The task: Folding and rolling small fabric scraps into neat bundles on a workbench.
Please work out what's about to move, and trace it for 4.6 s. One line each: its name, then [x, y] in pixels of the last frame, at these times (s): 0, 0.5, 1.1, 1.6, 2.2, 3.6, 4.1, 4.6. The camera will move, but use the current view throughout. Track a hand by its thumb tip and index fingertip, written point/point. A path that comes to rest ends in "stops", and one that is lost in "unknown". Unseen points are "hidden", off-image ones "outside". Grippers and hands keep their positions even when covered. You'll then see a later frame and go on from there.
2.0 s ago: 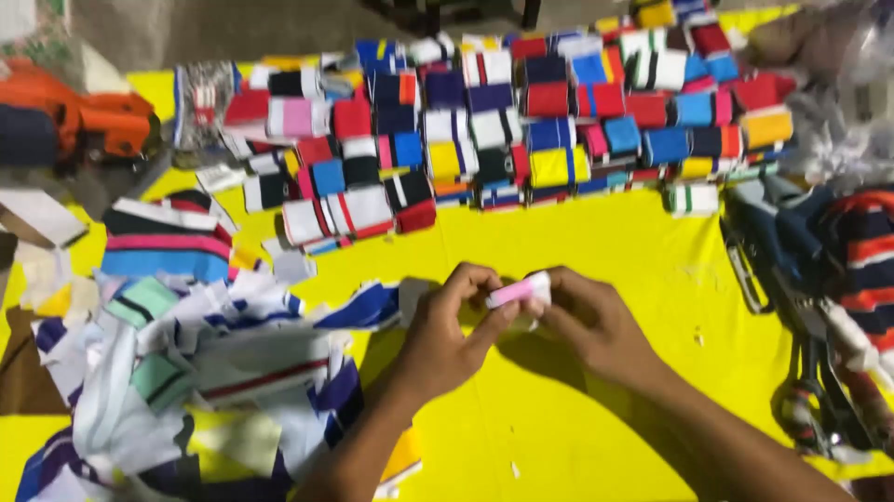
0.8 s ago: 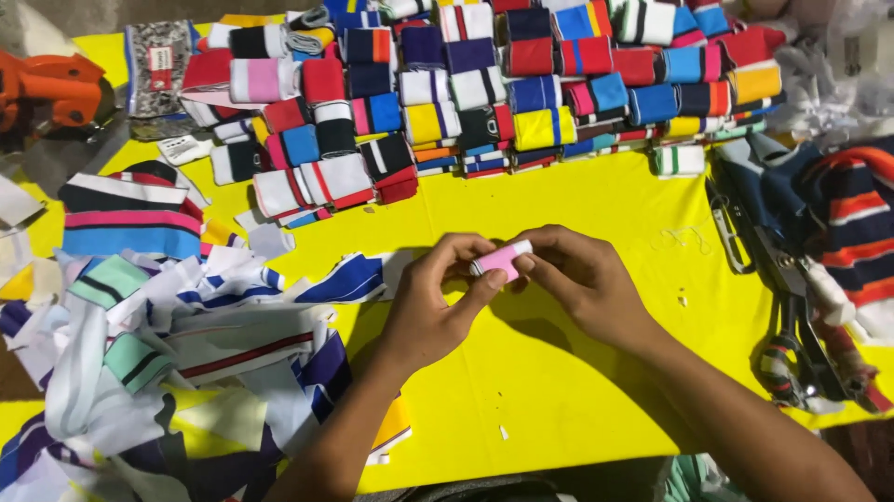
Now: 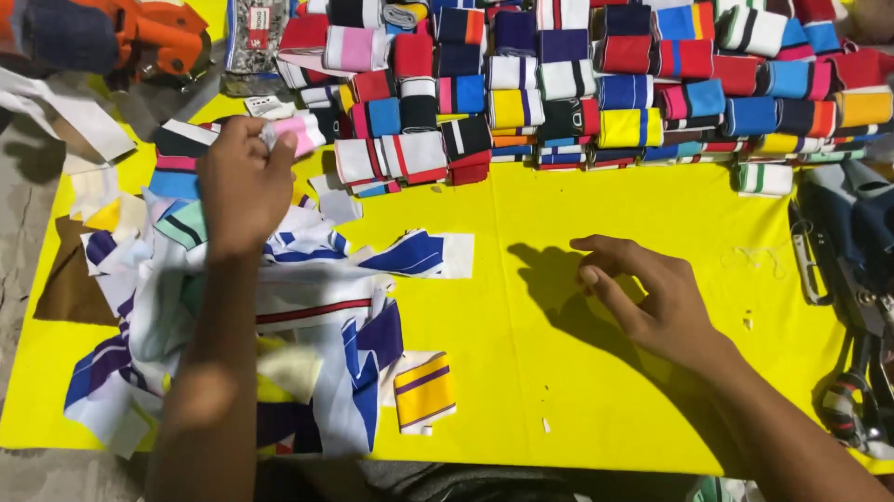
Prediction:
pink and white fabric roll: [295, 134] [305, 157] [324, 159] [333, 159] stops
purple fabric strip with white backing: [338, 205] [338, 205] [338, 205] [338, 205] [485, 255] [589, 258] [594, 279] [603, 266]
left hand: [284, 135]/[273, 130] [300, 153]/[287, 145] [308, 155]/[296, 159] [315, 182]/[302, 184] [475, 271]/[473, 266] [581, 265]/[576, 236] [596, 297]/[589, 248] [609, 283]/[586, 306]
right hand: [592, 273]/[578, 243] [585, 273]/[568, 247] [590, 275]/[570, 252] [581, 275]/[560, 254] [582, 275]/[562, 249] [641, 227]/[623, 212] [625, 252]/[605, 227] [638, 229]/[650, 195]

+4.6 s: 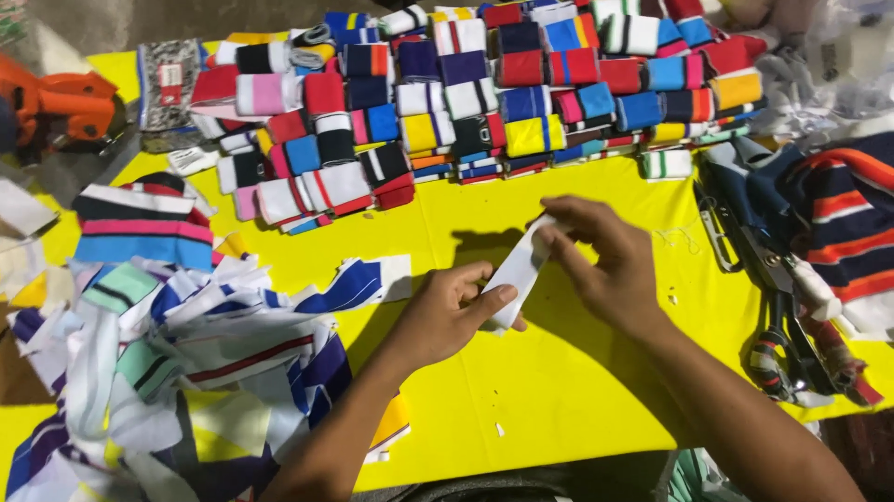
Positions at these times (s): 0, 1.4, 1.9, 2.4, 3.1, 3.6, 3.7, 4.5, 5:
purple fabric strip with white backing: [518, 272] [821, 127] stops
blue and white striped fabric strip: [346, 287] [397, 288] [316, 321] [427, 320] [540, 241] [533, 281] [524, 278] [506, 237] [503, 296]
left hand: [519, 289]/[509, 313] [412, 300]/[413, 264] [455, 305]/[451, 294] [457, 296]/[455, 293] [454, 288]/[460, 274] [500, 295]/[514, 276] [490, 287]/[504, 243] [471, 289]/[436, 181] [492, 299]/[493, 260]
right hand: [547, 232]/[550, 200] outside [603, 265]/[582, 245] [487, 298]/[474, 287] [676, 166]/[628, 180] [558, 213]/[561, 223] [544, 228]/[555, 239] [523, 273]/[503, 263] [509, 312]/[494, 298]

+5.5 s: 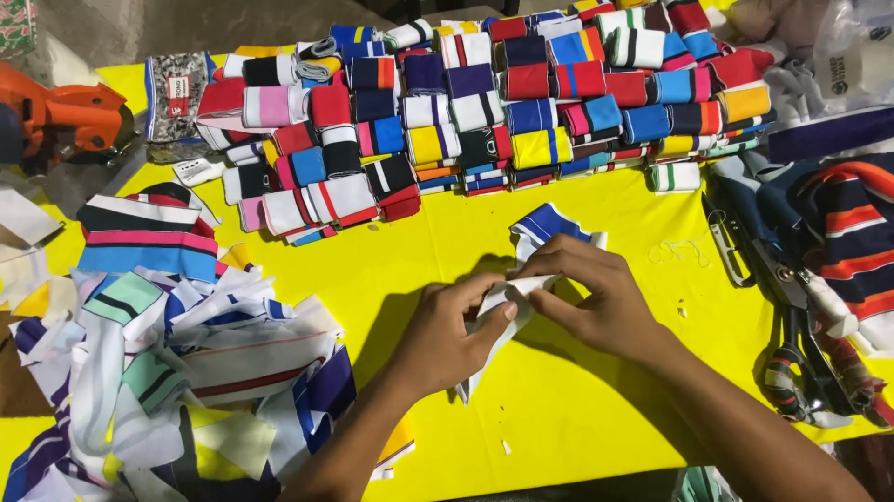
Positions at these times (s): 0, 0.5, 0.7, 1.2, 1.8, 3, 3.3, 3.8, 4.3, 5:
blue and white striped fabric strip: [508, 301] [504, 297] [502, 292] [500, 304] [502, 289] [502, 288] [504, 284] [507, 290] [509, 283] [513, 289]
left hand: [506, 304]/[514, 280] [500, 294]/[521, 266] [496, 290]/[509, 265] [505, 295]/[509, 282] [494, 280]/[496, 272] [488, 274]/[490, 263] [491, 285]/[490, 270] [474, 284]/[494, 278] [495, 287]/[497, 279] [494, 294]/[499, 282]
right hand: [526, 292]/[515, 279] [527, 301]/[498, 273] [527, 298]/[512, 255] [524, 286]/[514, 274] [520, 289]/[511, 269] [515, 292]/[507, 269] [523, 285]/[510, 267] [536, 280]/[518, 273] [524, 288]/[509, 239] [540, 285]/[521, 267]

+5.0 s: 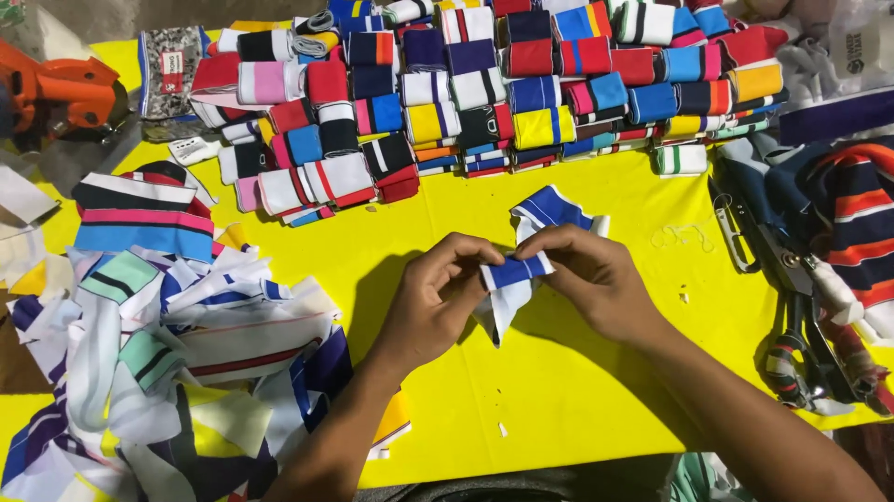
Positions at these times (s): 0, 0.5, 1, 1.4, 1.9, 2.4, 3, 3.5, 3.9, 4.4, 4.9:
blue and white striped fabric strip: [514, 275] [509, 273] [510, 270] [506, 269] [513, 256] [529, 246] [517, 264] [517, 262] [514, 262] [510, 255] [516, 266]
left hand: [494, 279]/[499, 266] [504, 276]/[499, 262] [498, 273]/[497, 260] [496, 276]/[501, 254] [524, 300]/[509, 269] [484, 290]/[488, 301] [501, 273]/[503, 268] [494, 276]/[499, 251] [496, 271]/[497, 261] [489, 274]/[491, 260] [522, 311]/[516, 274]
right hand: [542, 271]/[522, 253] [548, 276]/[521, 266] [532, 278]/[516, 256] [549, 258]/[521, 251] [541, 255]/[545, 215] [564, 242]/[553, 239] [524, 267]/[520, 225] [528, 269]/[518, 231] [521, 275]/[516, 232] [524, 277]/[513, 255] [555, 266]/[532, 250]

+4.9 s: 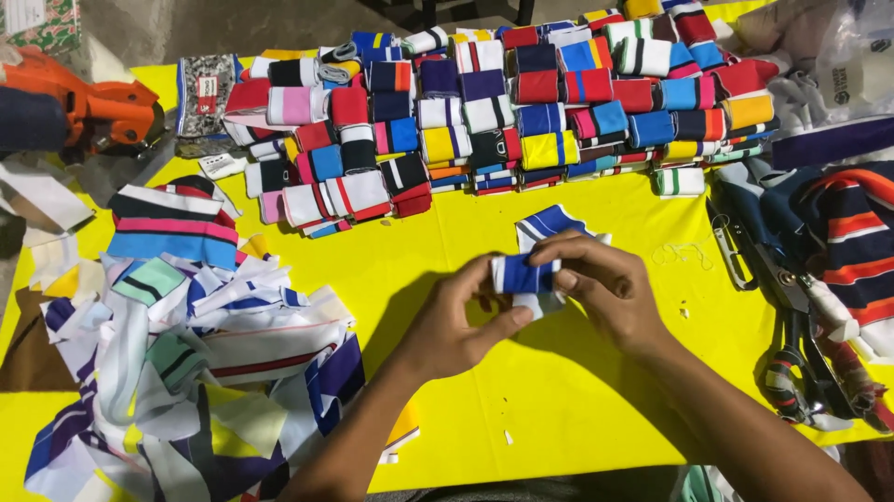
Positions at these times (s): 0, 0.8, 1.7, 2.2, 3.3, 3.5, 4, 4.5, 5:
blue and white striped fabric strip: [524, 275] [544, 252] [521, 267] [516, 267] [517, 265] [515, 265] [520, 282] [507, 271] [512, 280]
left hand: [530, 317]/[524, 282] [552, 379]/[472, 379] [490, 273]/[511, 257] [492, 267]/[502, 262] [497, 273]/[494, 267] [489, 271]/[486, 267] [474, 270]/[500, 244] [504, 282]/[498, 264] [489, 285]/[500, 269]
right hand: [561, 276]/[539, 260] [581, 249]/[566, 224] [536, 277]/[530, 252] [536, 276]/[522, 244] [530, 291]/[515, 255] [531, 292]/[518, 258] [559, 281]/[534, 266] [532, 287]/[515, 263] [541, 291]/[522, 270]

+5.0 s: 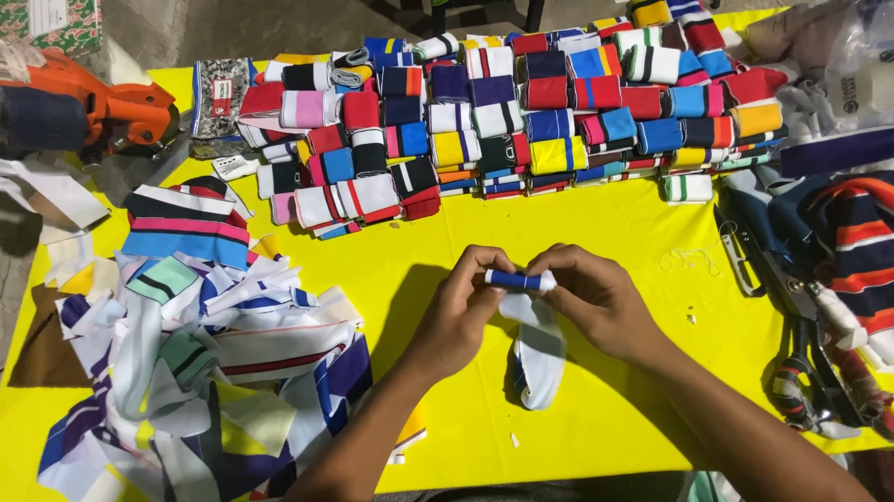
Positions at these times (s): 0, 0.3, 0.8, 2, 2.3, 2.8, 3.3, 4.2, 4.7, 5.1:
blue and white striped fabric strip: [518, 282] [517, 280] [516, 271] [511, 270] [515, 275] [525, 266] [525, 260] [516, 270] [513, 275] [522, 276]
left hand: [496, 286]/[507, 271] [512, 290]/[514, 272] [510, 285]/[504, 263] [498, 280]/[497, 265] [516, 288]/[509, 257] [508, 281]/[506, 235] [501, 276]/[499, 265] [506, 276]/[508, 260] [509, 287]/[503, 269] [511, 292]/[506, 269]
right hand: [547, 293]/[529, 272] [555, 281]/[529, 263] [539, 283]/[520, 265] [534, 291]/[511, 268] [534, 286]/[502, 268] [547, 273]/[514, 254] [543, 280]/[519, 256] [558, 275]/[535, 245] [536, 290]/[519, 268] [550, 279]/[531, 259]

